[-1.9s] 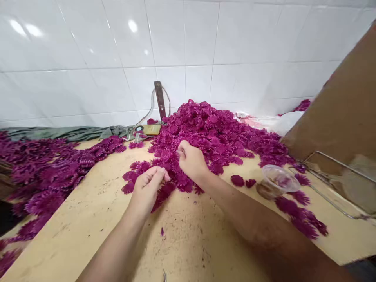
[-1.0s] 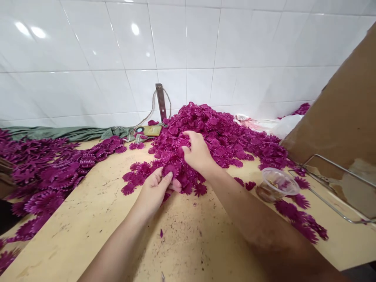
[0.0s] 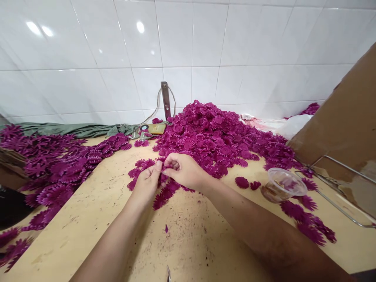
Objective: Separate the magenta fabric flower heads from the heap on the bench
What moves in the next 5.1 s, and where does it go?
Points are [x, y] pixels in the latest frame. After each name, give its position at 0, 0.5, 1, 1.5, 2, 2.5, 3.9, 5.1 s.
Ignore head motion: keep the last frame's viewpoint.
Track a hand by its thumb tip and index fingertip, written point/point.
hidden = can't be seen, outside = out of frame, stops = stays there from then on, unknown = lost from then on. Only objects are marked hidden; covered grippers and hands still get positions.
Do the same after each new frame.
bunch of magenta fabric flower heads: [163, 169] [170, 172] [161, 168] [168, 174] [162, 170] [165, 169] [166, 168] [163, 167]
left hand: [166, 161]/[164, 178] [180, 169]/[175, 173] [166, 161]/[160, 177] [177, 168]/[168, 179] [169, 163]/[161, 176] [175, 163]/[169, 172] [177, 165]/[168, 173] [168, 161]/[161, 177]
right hand: [165, 170]/[163, 169] [199, 143]/[196, 139] [162, 169]/[159, 166] [191, 144]/[187, 147] [161, 166]/[161, 167] [173, 153]/[174, 157] [175, 149]/[177, 150] [179, 145]/[179, 149]

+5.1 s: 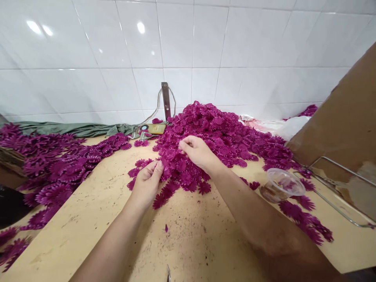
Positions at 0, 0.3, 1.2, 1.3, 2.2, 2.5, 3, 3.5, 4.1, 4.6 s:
left hand: [169, 161]/[162, 176] [170, 164]/[164, 173] [165, 159]/[160, 173] [163, 159]/[157, 174] [163, 160]/[162, 175] [164, 159]/[160, 177] [162, 159]/[161, 178] [164, 158]/[159, 177] [159, 156]/[156, 177] [163, 157]/[158, 177]
right hand: [180, 144]/[180, 149] [165, 158]/[162, 160] [163, 157]/[158, 149] [154, 164]/[154, 168] [165, 155]/[163, 156] [163, 155]/[165, 158] [181, 142]/[180, 137] [165, 152]/[169, 153] [158, 161]/[162, 165] [169, 150]/[171, 152]

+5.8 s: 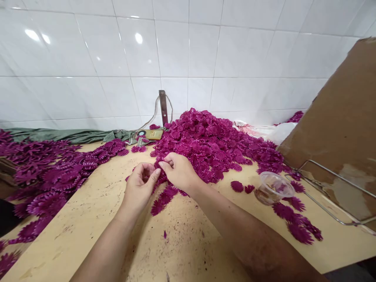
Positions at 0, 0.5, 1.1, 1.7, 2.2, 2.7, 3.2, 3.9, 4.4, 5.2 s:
bunch of magenta fabric flower heads: [159, 168] [154, 172] [161, 170] [156, 171] [160, 170] [120, 170] [156, 170] [152, 169] [157, 167] [152, 169]
left hand: [163, 168]/[155, 171] [156, 168]/[155, 172] [166, 170]/[161, 169] [138, 166]/[132, 162] [167, 171]/[162, 172] [127, 169]/[123, 171] [160, 164]/[162, 169] [159, 166]/[153, 180] [162, 165]/[161, 172] [156, 165]/[152, 173]
right hand: [160, 163]/[163, 166] [152, 170]/[158, 172] [154, 159]/[170, 170] [157, 168]/[159, 167] [158, 164]/[165, 165] [150, 161]/[159, 163] [158, 170]/[158, 166] [152, 173]/[151, 169] [163, 165]/[162, 167] [153, 172]/[155, 175]

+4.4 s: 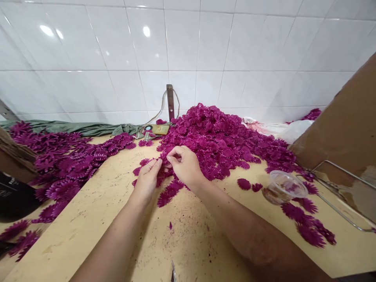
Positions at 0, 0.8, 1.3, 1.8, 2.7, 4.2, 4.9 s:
bunch of magenta fabric flower heads: [163, 161] [158, 163] [153, 163] [160, 164] [151, 165] hidden hidden
round magenta fabric flower head: [130, 146] [130, 146] [130, 146] [130, 146] [130, 146] [130, 146] [121, 146]
left hand: [169, 159]/[168, 166] [163, 159]/[159, 166] [143, 157]/[142, 161] [168, 161]/[161, 166] [154, 156]/[147, 159] [165, 164]/[164, 160] [174, 168]/[178, 163]
right hand: [169, 159]/[168, 161] [160, 165]/[162, 169] [167, 172]/[164, 173] [162, 162]/[165, 160] [190, 146]/[190, 144] [196, 136]/[193, 129] [124, 150]/[124, 145]

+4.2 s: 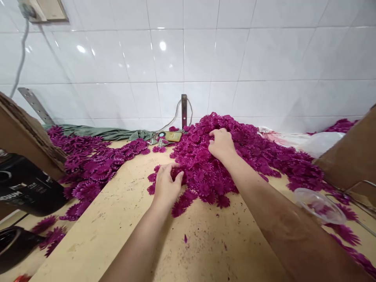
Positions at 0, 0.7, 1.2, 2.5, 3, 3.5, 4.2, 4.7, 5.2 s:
magenta fabric flower head: hidden hidden hidden hidden hidden [194, 169] [174, 166] [186, 164] [195, 167]
left hand: [181, 172]/[180, 167] [189, 177]/[193, 172] [186, 181]/[189, 173] [195, 179]/[194, 177] [195, 178]/[195, 175] unknown
right hand: [211, 145]/[209, 138] [141, 154]/[141, 150] [143, 144]/[141, 144] [316, 216]/[301, 210] [300, 168]/[292, 168] [197, 162]/[205, 173] [196, 168]/[203, 174] [200, 162]/[200, 165] [194, 163]/[196, 173]

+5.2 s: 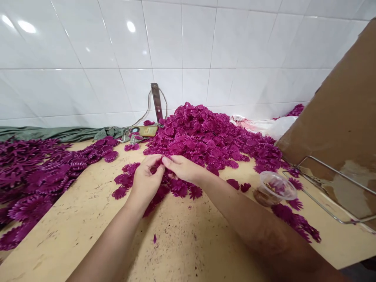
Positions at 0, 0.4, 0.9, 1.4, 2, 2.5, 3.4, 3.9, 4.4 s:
magenta fabric flower head: [163, 163] [169, 163] [161, 165] [167, 161] [141, 161] [166, 165] [168, 163] [165, 166] [168, 162]
left hand: [167, 162]/[167, 160] [147, 164]/[140, 153] [165, 160]/[161, 160] [164, 161]/[163, 157] [149, 156]/[145, 156] [168, 163]/[166, 160] [169, 162]/[167, 158] [146, 163]/[141, 154] [172, 164]/[170, 161]
right hand: [161, 158]/[164, 169] [167, 163]/[170, 168] [162, 161]/[163, 169] [168, 155]/[176, 166] [166, 162]/[174, 169] [163, 160]/[163, 168] [165, 156]/[173, 167] [164, 166]/[162, 166] [166, 155]/[174, 167]

